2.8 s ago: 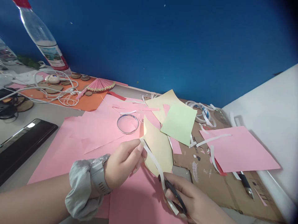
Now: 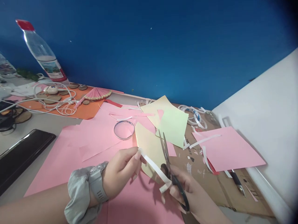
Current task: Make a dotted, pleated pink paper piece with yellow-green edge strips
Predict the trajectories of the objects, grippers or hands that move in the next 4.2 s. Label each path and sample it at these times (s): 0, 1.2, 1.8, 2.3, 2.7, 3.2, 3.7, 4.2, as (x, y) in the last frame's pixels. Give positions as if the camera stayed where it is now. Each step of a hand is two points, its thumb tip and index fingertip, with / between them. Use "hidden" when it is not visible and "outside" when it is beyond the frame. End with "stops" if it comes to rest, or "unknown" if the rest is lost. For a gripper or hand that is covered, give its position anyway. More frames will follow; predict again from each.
black-handled scissors: (169, 169) (186, 169) (184, 169) (196, 156) (195, 137) (200, 145) stops
pale yellow paper sheet: (150, 148) (150, 148) (150, 148) (150, 148) (150, 148) (145, 145) (183, 122) (189, 128)
narrow yellow paper strip: (156, 169) (148, 155) (144, 160) (143, 187) (141, 201) (145, 199) (150, 167) (151, 159)
left hand: (139, 150)/(136, 171) (127, 133)/(125, 144) (124, 130)/(124, 140) (142, 152)/(140, 163) (148, 168)/(145, 179) (149, 168)/(144, 174) (140, 142)/(137, 152) (151, 159)/(150, 162)
right hand: (165, 182)/(161, 181) (169, 176)/(171, 185) (177, 178)/(165, 180) (199, 166)/(205, 166) (204, 138)/(208, 147) (144, 128)/(147, 124) (197, 118)/(199, 111) (160, 165)/(161, 176)

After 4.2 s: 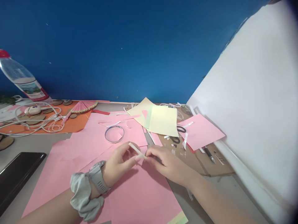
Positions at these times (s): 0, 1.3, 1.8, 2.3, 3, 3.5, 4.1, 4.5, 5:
narrow yellow paper strip: (140, 153) (135, 145) (137, 145) (137, 148) (136, 149) (139, 147) (153, 151) (157, 143) (154, 153)
left hand: (140, 153)/(140, 156) (125, 136)/(123, 148) (127, 136)/(122, 149) (128, 138)/(126, 152) (118, 135)/(128, 145) (120, 136)/(121, 149) (138, 149)/(131, 162) (141, 155)/(141, 165) (139, 160)/(143, 169)
right hand: (147, 156)/(150, 164) (158, 147)/(162, 159) (160, 149)/(165, 164) (156, 149)/(154, 157) (150, 154)/(156, 163) (154, 153)/(161, 162) (166, 138)/(175, 149) (170, 137)/(174, 131) (151, 162)/(157, 141)

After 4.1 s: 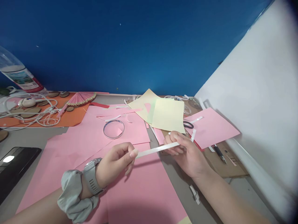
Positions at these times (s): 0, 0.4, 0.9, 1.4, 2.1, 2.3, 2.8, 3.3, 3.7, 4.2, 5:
narrow yellow paper strip: (156, 150) (161, 140) (158, 152) (154, 156) (153, 160) (152, 161) (152, 162) (158, 148) (156, 145) (156, 144) (147, 161)
left hand: (139, 148)/(131, 162) (142, 153)/(143, 164) (140, 159)/(144, 169) (139, 159)/(143, 169) (143, 163)/(143, 173) (145, 164)/(143, 173) (145, 166)/(143, 177) (140, 164)/(142, 174) (142, 166)/(143, 175) (142, 168)/(143, 177) (146, 169)/(151, 184)
right hand: (172, 136)/(182, 148) (177, 134)/(181, 128) (154, 162)/(162, 140) (152, 157)/(151, 150) (160, 154)/(164, 164) (159, 155)/(164, 165) (158, 158)/(165, 168) (153, 161)/(151, 163) (153, 167)/(153, 175) (152, 167)/(153, 173) (157, 153)/(161, 163)

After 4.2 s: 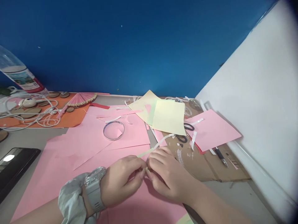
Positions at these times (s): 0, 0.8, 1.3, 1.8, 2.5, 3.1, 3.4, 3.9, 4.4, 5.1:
narrow yellow paper strip: (156, 147) (147, 164) (144, 158) (138, 144) (163, 162) (152, 186) outside (151, 162) stops
long white tape backing strip: hidden (150, 148) (170, 127) (222, 137) stops
pink sheet with green and yellow edge strips: (142, 195) (142, 195) (142, 195) (142, 195) (142, 195) (142, 202) (136, 183) (167, 190) (168, 188) (171, 191)
left hand: (141, 171)/(143, 180) (145, 172)/(150, 189) unknown
right hand: (152, 170)/(153, 177) (157, 156)/(161, 166) (190, 127)/(191, 134) (200, 122)/(197, 123) (169, 162)/(167, 166) (152, 191)/(155, 184) outside/(176, 214) (153, 160)/(155, 166) (155, 159)/(156, 165) (153, 160)/(160, 166)

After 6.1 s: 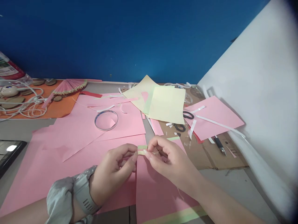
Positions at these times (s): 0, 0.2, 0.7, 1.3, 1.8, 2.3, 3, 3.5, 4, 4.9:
narrow yellow paper strip: (144, 153) (144, 151) (144, 151) (144, 152) (143, 152) (143, 155) (128, 166) (128, 166) (126, 166) (128, 164)
pink sheet with green and yellow edge strips: (165, 180) (166, 181) (165, 181) (166, 181) (166, 181) (164, 183) (144, 196) (149, 193) (148, 196) (148, 196)
left hand: (138, 154)/(142, 158) (139, 154)/(143, 158) (138, 155)/(144, 158) (142, 157)/(145, 159) (139, 155)/(139, 163) (136, 149)/(130, 165) (108, 163)/(102, 175) (112, 209)/(120, 175) (118, 218)/(121, 175) (114, 215)/(116, 171)
right hand: (148, 152)/(154, 157) (148, 152)/(154, 157) (148, 151)/(154, 156) (146, 152)/(154, 157) (147, 153)/(153, 158) (146, 154)/(149, 161) (140, 164)/(145, 172) (138, 161)/(145, 169) (133, 161)/(138, 167) (137, 161)/(142, 164)

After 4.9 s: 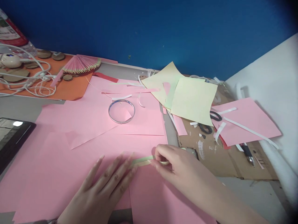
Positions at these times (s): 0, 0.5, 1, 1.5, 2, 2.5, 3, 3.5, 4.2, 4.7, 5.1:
narrow yellow paper strip: (149, 162) (148, 163) (149, 162) (148, 164) (157, 160) (156, 160) (156, 160) (159, 160) stops
pink sheet with green and yellow edge strips: (165, 194) (165, 194) (165, 194) (165, 194) (165, 194) (165, 194) (165, 194) (165, 194) (160, 199) stops
left hand: (134, 213)/(137, 169) (127, 200)/(135, 167) (133, 210)/(136, 168) (140, 219)/(143, 168) (147, 213)/(148, 162) (146, 213)/(148, 164) (147, 211)/(150, 164) (148, 210)/(150, 163) (153, 217)/(156, 168) (162, 220)/(163, 166) (163, 220)/(163, 165)
right hand: (158, 160)/(169, 166) (159, 161)/(168, 167) (160, 161)/(168, 166) (158, 160)/(170, 166) (170, 155)/(179, 166) (170, 156)/(180, 167) (171, 156)/(180, 166) (175, 158)/(181, 168) (175, 158)/(181, 168) (173, 156)/(182, 167) (174, 156)/(182, 165)

